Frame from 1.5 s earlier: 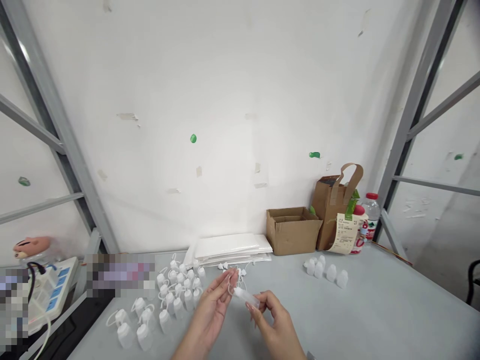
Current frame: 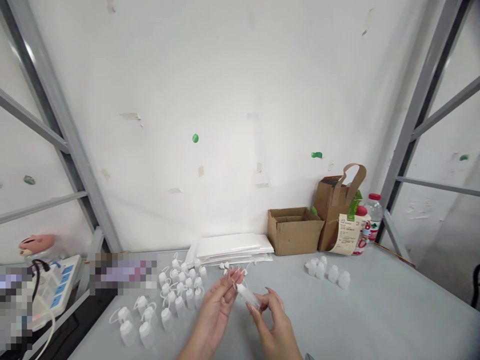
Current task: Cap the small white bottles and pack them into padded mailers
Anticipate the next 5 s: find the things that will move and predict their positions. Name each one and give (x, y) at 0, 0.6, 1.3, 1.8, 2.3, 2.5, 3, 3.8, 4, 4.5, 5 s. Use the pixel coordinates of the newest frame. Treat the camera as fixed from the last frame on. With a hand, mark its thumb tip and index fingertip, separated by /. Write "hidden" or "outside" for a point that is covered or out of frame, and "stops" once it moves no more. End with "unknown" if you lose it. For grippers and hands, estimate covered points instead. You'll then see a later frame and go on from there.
small white squeeze bottle: (248, 295) (249, 296) (246, 306) (225, 267) (216, 272) stops
small white squeeze bottle: (312, 268) (312, 268) (312, 268) (312, 268) (312, 268) (312, 268) (314, 265) (264, 298) (262, 298) (251, 297) (255, 293)
white nozzle tip with tether: hidden hidden hidden hidden hidden hidden hidden hidden (243, 292) (244, 285) (250, 283)
left hand: (231, 276)/(234, 270) (233, 277)/(237, 272) (239, 280)/(243, 273) (249, 317)/(261, 299) (243, 313)/(255, 292) (238, 303)/(249, 284) (236, 293)/(244, 285) (238, 301)/(249, 288) (237, 296)/(246, 296) (246, 283)/(243, 282) (248, 284)/(251, 281)
right hand: (251, 308)/(251, 308) (252, 308)/(251, 306) (246, 316)/(244, 305) (224, 273)/(227, 278) (222, 278)/(221, 270) (260, 269)/(256, 260) (311, 259)/(314, 265) (259, 283)/(264, 301) (258, 286)/(261, 300) (247, 301)/(247, 303) (260, 300)/(257, 303)

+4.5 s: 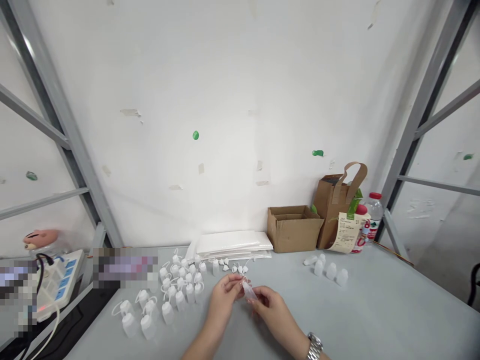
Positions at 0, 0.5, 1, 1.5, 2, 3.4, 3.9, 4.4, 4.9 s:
small white squeeze bottle: (250, 292) (254, 288) (253, 291) (253, 289) (253, 292) (249, 295) (249, 302) (251, 297) (260, 281)
white nozzle tip with tether: (243, 281) (249, 279) (246, 281) (247, 279) (248, 281) (246, 281) (246, 284) (247, 279) (257, 265)
left hand: (245, 279)/(242, 278) (247, 280)/(250, 277) (245, 279)/(245, 276) (245, 282)/(252, 277) (247, 283)/(254, 277) (243, 283)/(251, 275) (246, 286)/(251, 273) (243, 274)/(251, 279) (239, 282)/(242, 267)
right hand: (246, 296)/(245, 298) (258, 296)/(256, 299) (260, 293)/(255, 299) (254, 295)/(251, 294) (255, 295)/(252, 294) (248, 293)/(247, 308) (251, 300)/(242, 314) (256, 297)/(244, 306) (263, 280)/(255, 286)

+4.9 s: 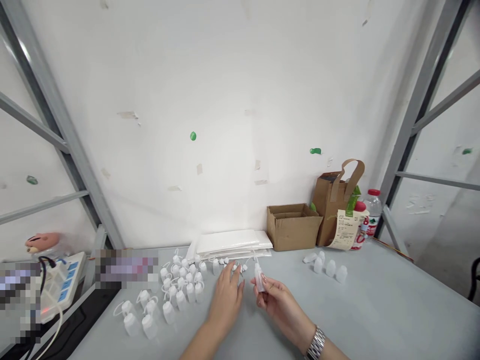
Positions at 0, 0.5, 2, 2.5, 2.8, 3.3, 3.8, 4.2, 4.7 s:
small white squeeze bottle: (259, 279) (256, 283) (252, 290) stops
white screw cap: hidden (240, 278) (232, 271) (241, 275) (240, 274) (239, 274) (240, 274) (242, 282) (245, 286)
white nozzle tip with tether: (257, 264) (253, 268) (248, 277) (245, 281) (246, 281) (246, 281) (244, 281) hidden hidden
left hand: (240, 281)/(242, 266) (228, 278)/(237, 270) (234, 269)/(235, 264) (244, 279)/(246, 276) (246, 279)/(246, 282) (246, 277)/(251, 277) (245, 276)/(245, 275) (242, 277)/(245, 276) (245, 279)/(246, 280)
right hand: (262, 279)/(254, 285) (258, 282)/(250, 289) (245, 295)/(254, 295) (242, 302)/(255, 301) (246, 304)/(256, 304) (255, 288)/(253, 302) (249, 297)/(253, 300) (248, 295)/(252, 296) (249, 293)/(250, 303)

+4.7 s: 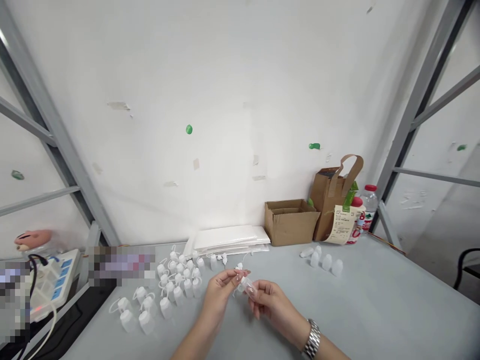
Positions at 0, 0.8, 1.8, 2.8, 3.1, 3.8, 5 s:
small white squeeze bottle: (250, 287) (252, 280) (249, 287) (250, 287) (249, 288) (220, 269) (208, 274)
white screw cap: (243, 281) (244, 275) (240, 281) (241, 281) (240, 281) (220, 264) (207, 268)
left hand: (243, 274)/(244, 275) (249, 281)/(249, 290) (233, 268)/(238, 266) (239, 269)/(243, 269) (236, 265)/(242, 264) (248, 313)/(259, 294) (229, 287)/(235, 284)
right hand: (247, 288)/(248, 297) (262, 281)/(253, 275) (250, 294)/(248, 290) (252, 293)/(249, 293) (249, 293)/(248, 295) (221, 274)/(224, 282) (315, 251)/(314, 256)

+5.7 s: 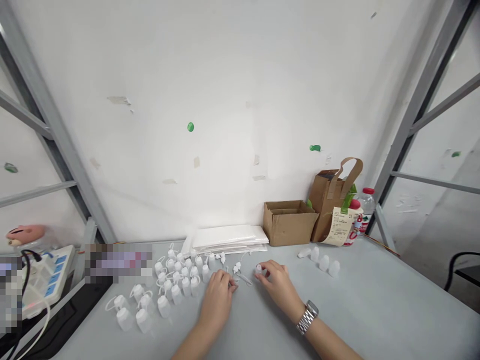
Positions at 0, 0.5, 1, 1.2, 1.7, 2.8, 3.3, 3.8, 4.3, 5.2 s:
small white squeeze bottle: (260, 271) (245, 284) (247, 284) (247, 284) (250, 285) (246, 287) (245, 291) (248, 286) stops
white nozzle tip with tether: (233, 283) (238, 276) (241, 275) stops
left hand: (231, 285)/(236, 288) (240, 273)/(237, 279) (240, 272)/(243, 267) (240, 275)/(246, 270) (244, 277)/(246, 267) (240, 278)/(245, 271) (240, 280)/(244, 269) (243, 273)/(247, 273) (241, 277)/(249, 269) (239, 282)/(249, 270)
right hand: (258, 272)/(257, 272) (241, 289)/(239, 289) (244, 290)/(246, 292) (244, 290)/(245, 290) (246, 289)/(249, 289) (241, 292)/(243, 298) (249, 290)/(244, 303) (240, 289)/(246, 288) (245, 289)/(248, 291) (245, 288)/(253, 295)

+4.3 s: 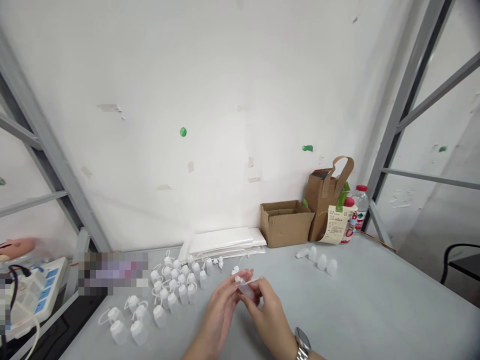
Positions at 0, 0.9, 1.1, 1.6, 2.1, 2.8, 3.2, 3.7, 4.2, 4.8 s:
small white squeeze bottle: (246, 289) (247, 289) (244, 288) (230, 286) (221, 275) (240, 286) (240, 289) (243, 293) (240, 291) (238, 289)
white screw cap: (236, 269) (236, 269) (236, 269) (236, 269) (237, 269) (245, 272) (246, 280) (251, 288) (247, 285) (248, 284)
white nozzle tip with tether: (239, 280) (239, 281) (238, 279) (225, 273) (220, 262) (241, 274) hidden hidden hidden hidden
left hand: (238, 281)/(246, 272) (236, 286)/(246, 274) (235, 284)/(245, 274) (231, 274)/(235, 273) (231, 275)/(224, 268) (248, 292)/(242, 273) (247, 293)/(244, 272) (250, 299)/(248, 268) (240, 296)/(240, 267) (237, 294)/(239, 266)
right hand: (243, 293)/(246, 295) (243, 292)/(251, 299) (238, 294)/(248, 295) (238, 302)/(233, 290) (242, 273)/(231, 277) (245, 271)/(242, 270) (245, 279)/(243, 280) (251, 286)/(249, 287) (246, 285)/(246, 287) (246, 282)/(248, 288)

